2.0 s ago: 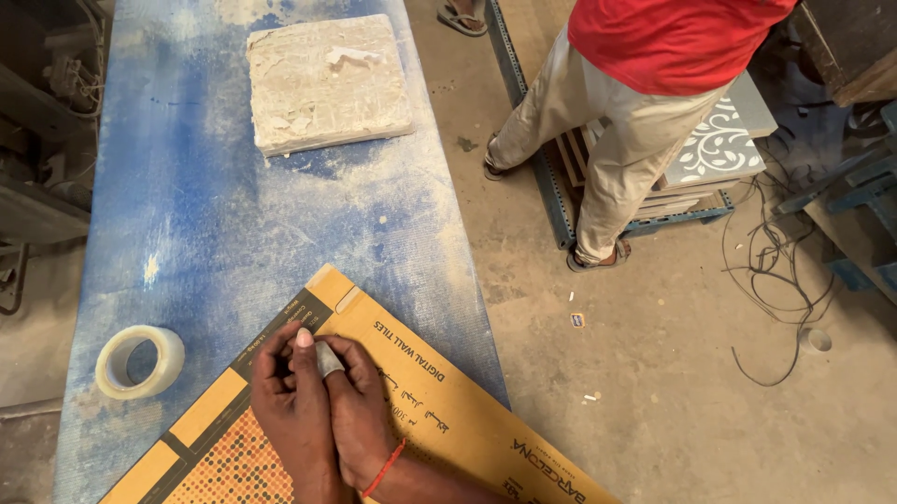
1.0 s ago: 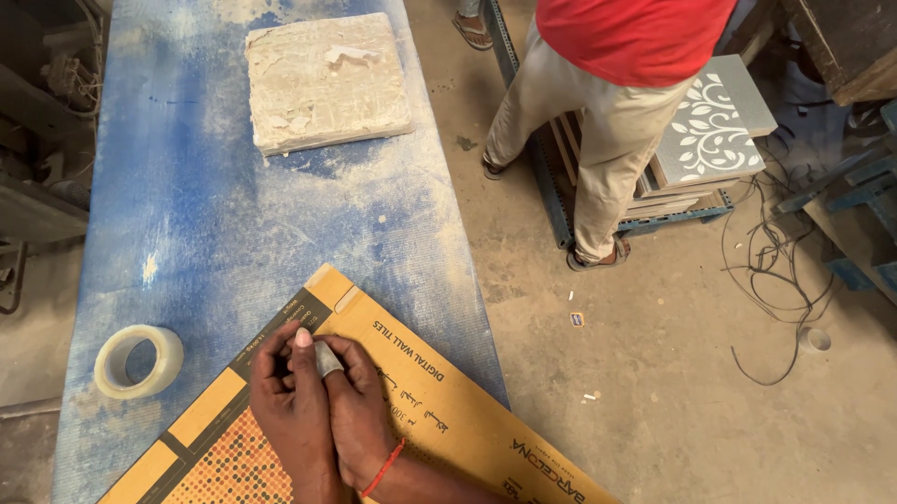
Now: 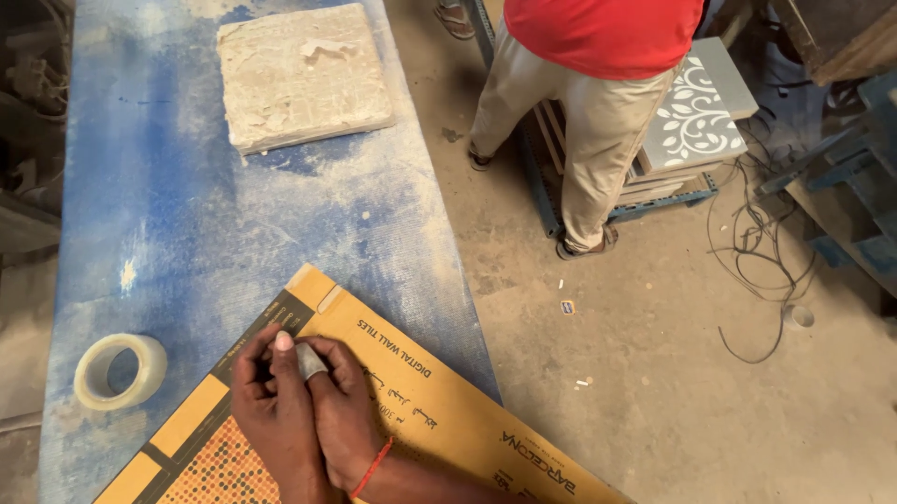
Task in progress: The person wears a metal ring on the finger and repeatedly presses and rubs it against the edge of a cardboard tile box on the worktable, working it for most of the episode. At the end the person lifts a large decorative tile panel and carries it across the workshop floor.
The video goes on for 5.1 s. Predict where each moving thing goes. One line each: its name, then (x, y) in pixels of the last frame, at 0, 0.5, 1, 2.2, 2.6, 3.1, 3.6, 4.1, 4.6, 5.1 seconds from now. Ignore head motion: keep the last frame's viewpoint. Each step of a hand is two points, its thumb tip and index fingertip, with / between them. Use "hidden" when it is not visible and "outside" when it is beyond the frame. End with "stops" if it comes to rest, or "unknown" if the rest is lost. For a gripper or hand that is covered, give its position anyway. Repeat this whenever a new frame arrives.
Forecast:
right hand: (308, 359)/(293, 348) (316, 375)/(301, 355) stops

